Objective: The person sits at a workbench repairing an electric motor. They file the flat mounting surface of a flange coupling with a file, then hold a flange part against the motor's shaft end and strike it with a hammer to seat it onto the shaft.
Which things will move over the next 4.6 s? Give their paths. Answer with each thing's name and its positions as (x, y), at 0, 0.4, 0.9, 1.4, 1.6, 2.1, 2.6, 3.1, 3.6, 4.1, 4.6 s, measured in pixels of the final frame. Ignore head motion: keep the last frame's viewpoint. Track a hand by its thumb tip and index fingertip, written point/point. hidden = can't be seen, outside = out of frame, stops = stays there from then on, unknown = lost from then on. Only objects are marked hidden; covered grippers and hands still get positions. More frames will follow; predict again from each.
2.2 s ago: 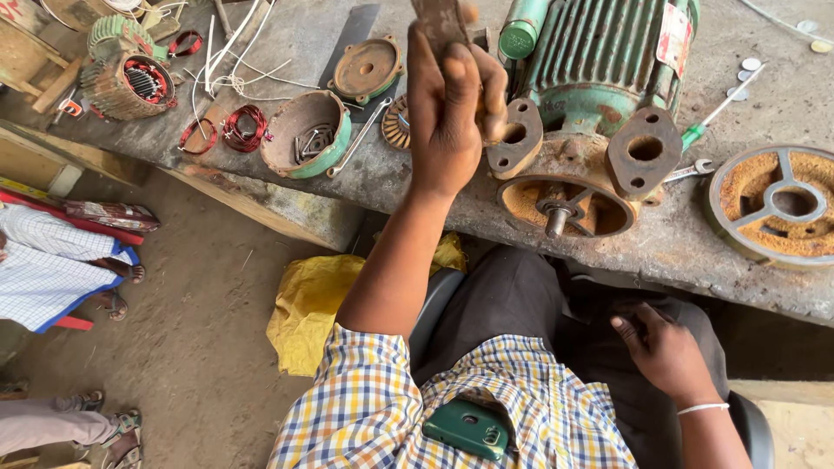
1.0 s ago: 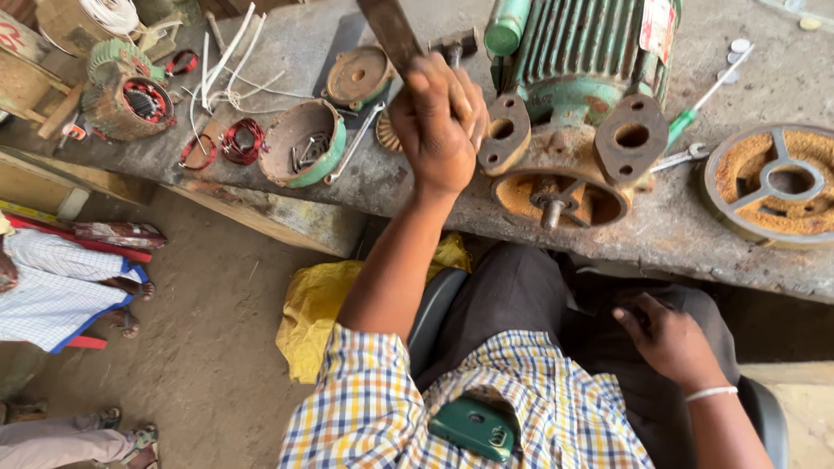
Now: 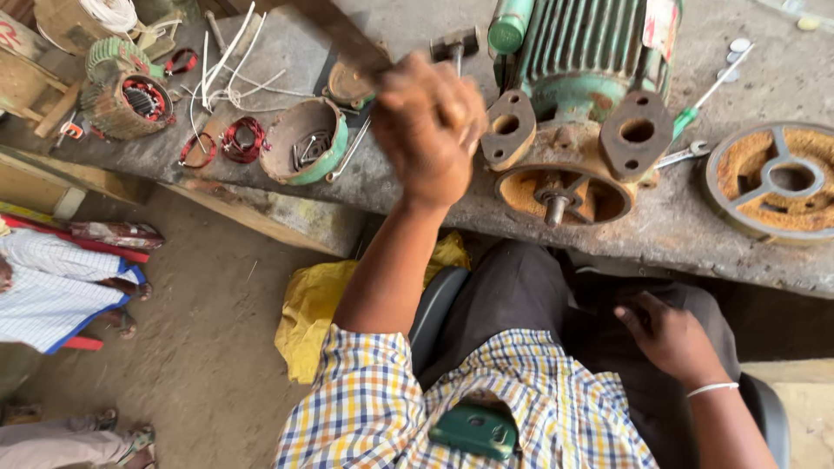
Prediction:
long flat metal hacksaw blade: (349, 39) (379, 31) outside outside outside (422, 13) outside (470, 6) outside outside outside
left hand: (472, 82)/(474, 115) (434, 78)/(470, 101) (417, 40)/(458, 69) (410, 6)/(462, 40) (412, 6)/(470, 40) (415, 49)/(473, 62) (387, 6)/(461, 46) (444, 20)/(490, 24) (414, 25)/(469, 20) (421, 1)/(465, 19) (433, 14)/(474, 31)
right hand: (613, 308)/(623, 297) (621, 299)/(628, 285) (612, 264)/(628, 256) (625, 258)/(637, 249) (636, 264)/(649, 254) (641, 272)/(653, 263) (633, 278)/(647, 266) (636, 274)/(654, 257) stops

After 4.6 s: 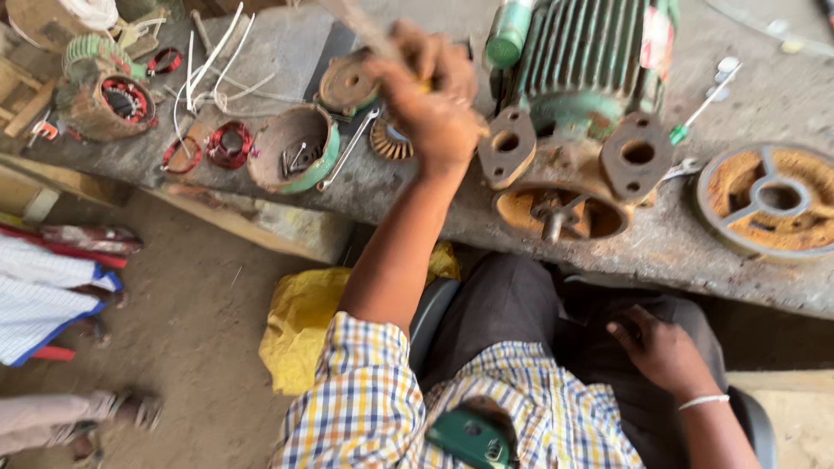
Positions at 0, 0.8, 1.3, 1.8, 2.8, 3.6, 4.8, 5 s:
long flat metal hacksaw blade: (370, 34) (321, 15) outside outside outside outside outside (362, 3)
left hand: (374, 68)/(425, 81) (341, 40)/(403, 58) (373, 7)/(432, 30) (352, 7)/(415, 35) (377, 8)/(435, 34) outside/(456, 10) (323, 7)/(406, 38) (336, 12)/(411, 43)
right hand: (603, 320)/(620, 301) (605, 315)/(619, 298) (599, 309)/(611, 298) (589, 308)/(604, 295) (593, 306)/(608, 291) (597, 310)/(609, 296) (589, 307)/(601, 293) (589, 311)/(604, 298)

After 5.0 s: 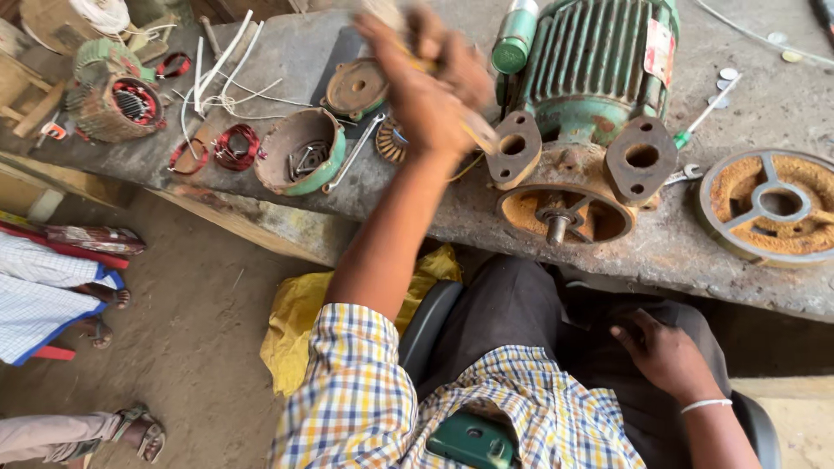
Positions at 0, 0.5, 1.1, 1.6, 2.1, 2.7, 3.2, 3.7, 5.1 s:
long flat metal hacksaw blade: (386, 16) (380, 18) (403, 17) (363, 21) (406, 35) (354, 60) (366, 71) (442, 74) (468, 19)
left hand: (358, 25)/(434, 56) (378, 48)/(446, 65) (376, 37)/(450, 59) (377, 65)/(444, 68) (423, 69)/(481, 80) (402, 102)/(454, 101) (401, 109)/(460, 107) (486, 104)/(513, 108) (459, 50)/(485, 83)
right hand: (606, 325)/(621, 312) (609, 322)/(623, 308) (610, 321)/(623, 307) (604, 319)/(621, 303) (610, 326)/(625, 310) (623, 319)/(635, 303) (618, 318)/(626, 303) (630, 335)/(637, 317) (633, 348)/(642, 329)

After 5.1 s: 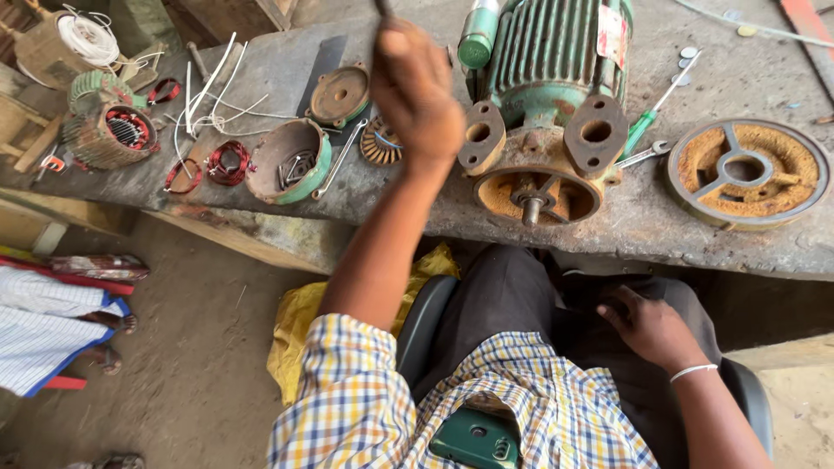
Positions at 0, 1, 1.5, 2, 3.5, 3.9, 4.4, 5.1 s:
long flat metal hacksaw blade: (384, 10) (577, 34) (576, 8) (306, 53) (284, 112) (262, 99) (275, 102) (276, 100)
left hand: (377, 35)/(411, 64) (305, 33)/(357, 12) (334, 51)/(374, 33) (321, 92)/(366, 86) (292, 93)/(335, 95) (288, 98)/(336, 97) (291, 100)/(338, 101) (294, 102)/(340, 104)
right hand: (589, 301)/(598, 284) (556, 76)/(569, 38) (541, 42)/(547, 24) (295, 57)/(322, 91) (278, 91)/(299, 121) (271, 74)/(299, 126) (283, 88)/(311, 136) (276, 86)/(296, 128)

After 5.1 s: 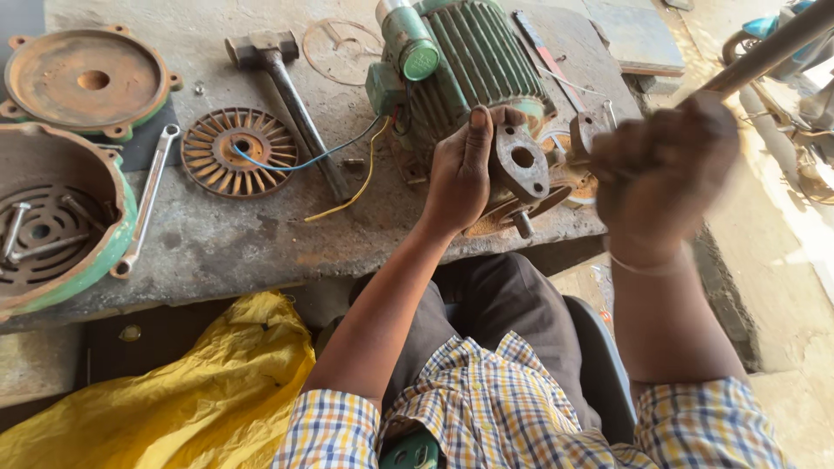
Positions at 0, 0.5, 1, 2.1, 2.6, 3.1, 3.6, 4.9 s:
long flat metal hacksaw blade: (730, 128) (731, 134) (736, 132) (722, 129) (750, 124) (703, 109) (756, 128) (754, 124)
left hand: (481, 113)/(519, 120) (482, 112)/(522, 120) (483, 111)/(520, 119) (482, 108)/(493, 122) (492, 108)/(500, 122) (503, 102)/(510, 118) (511, 106)/(519, 120) (503, 103)/(512, 116)
right hand: (714, 111)/(659, 155) (708, 124)/(658, 159) (701, 116)/(654, 154) (706, 119)/(654, 153) (710, 99)/(674, 150) (690, 116)/(662, 157) (741, 118)/(687, 154) (701, 100)/(655, 155)

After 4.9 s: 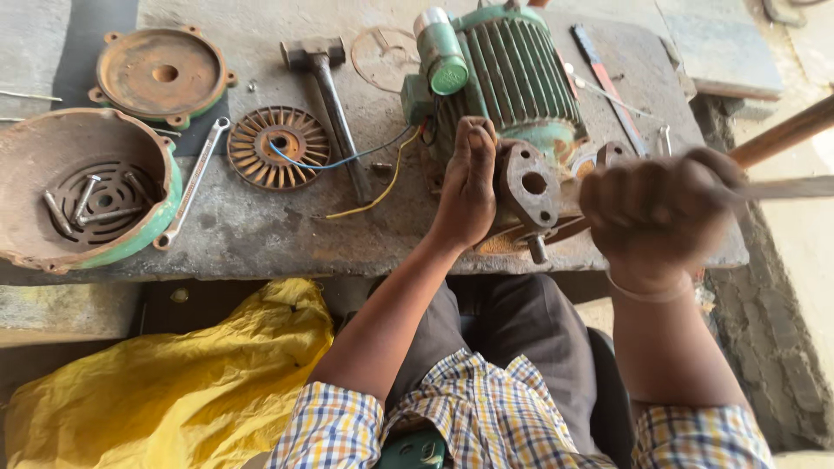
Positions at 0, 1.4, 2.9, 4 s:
long flat metal hacksaw blade: (756, 190) (720, 194) (715, 150) (401, 76)
left hand: (478, 132)/(494, 145) (470, 137)/(488, 143) (508, 142)/(522, 152) (436, 122)/(397, 97)
right hand: (690, 154)/(639, 210) (681, 195)/(641, 234) (771, 148)/(726, 187) (537, 250)/(533, 242)

